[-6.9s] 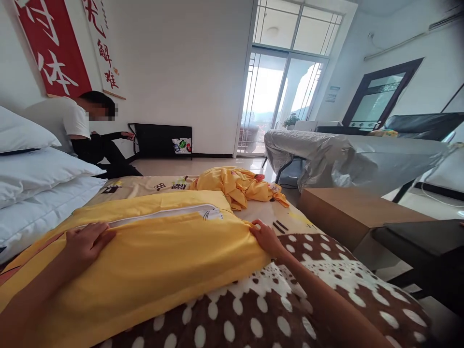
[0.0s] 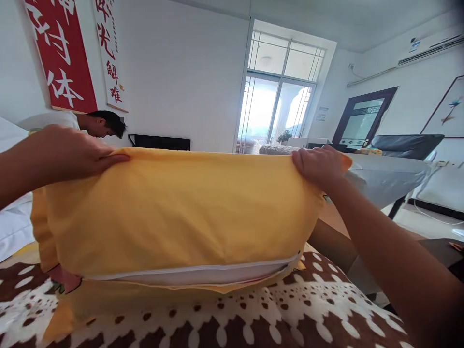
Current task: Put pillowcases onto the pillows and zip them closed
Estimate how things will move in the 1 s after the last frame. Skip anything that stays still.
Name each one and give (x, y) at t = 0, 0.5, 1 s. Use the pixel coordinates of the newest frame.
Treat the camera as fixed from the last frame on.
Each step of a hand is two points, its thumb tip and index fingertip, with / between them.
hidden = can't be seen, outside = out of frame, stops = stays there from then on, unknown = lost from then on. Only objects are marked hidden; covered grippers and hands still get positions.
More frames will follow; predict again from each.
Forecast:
pillow in yellow zippered pillowcase: (181, 227) (194, 229) (194, 233)
right hand: (293, 154)/(301, 162) (245, 215)/(239, 202) (234, 222)/(232, 209)

